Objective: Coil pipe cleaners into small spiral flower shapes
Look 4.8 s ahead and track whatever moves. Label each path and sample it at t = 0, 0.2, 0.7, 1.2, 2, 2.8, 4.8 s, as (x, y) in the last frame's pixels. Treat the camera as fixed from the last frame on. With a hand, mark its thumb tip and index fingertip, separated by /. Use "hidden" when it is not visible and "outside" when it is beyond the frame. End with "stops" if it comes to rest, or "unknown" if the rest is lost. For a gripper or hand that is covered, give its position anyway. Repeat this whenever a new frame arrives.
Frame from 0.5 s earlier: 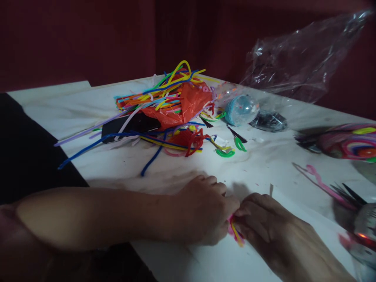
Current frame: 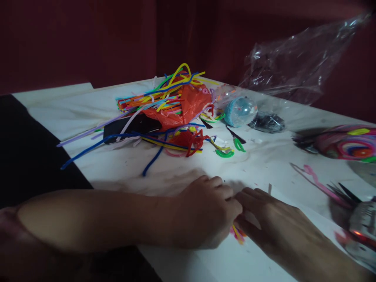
pink, yellow and blue pipe cleaner flower with orange center: (238, 230) (240, 233) (240, 233) (241, 237) (236, 229) (237, 231) (241, 225)
left hand: (230, 222)/(226, 220) (225, 228)/(223, 228) (229, 224)/(221, 224) (226, 232)/(218, 236) (232, 215)/(230, 219) (234, 222)/(225, 220) (231, 224)/(228, 210)
right hand: (247, 212)/(235, 211) (248, 213)/(239, 213) (249, 214)/(237, 218) (245, 216)/(239, 229) (246, 218)/(237, 227) (244, 217)/(236, 224) (253, 233)/(241, 223)

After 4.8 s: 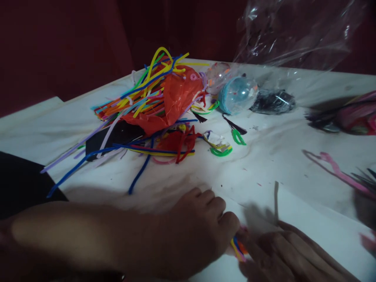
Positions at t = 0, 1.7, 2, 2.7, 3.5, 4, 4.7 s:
left hand: (228, 242)/(223, 229) (227, 236)/(220, 230) (229, 238)/(221, 231) (226, 239)/(218, 231) (232, 249)/(224, 232) stops

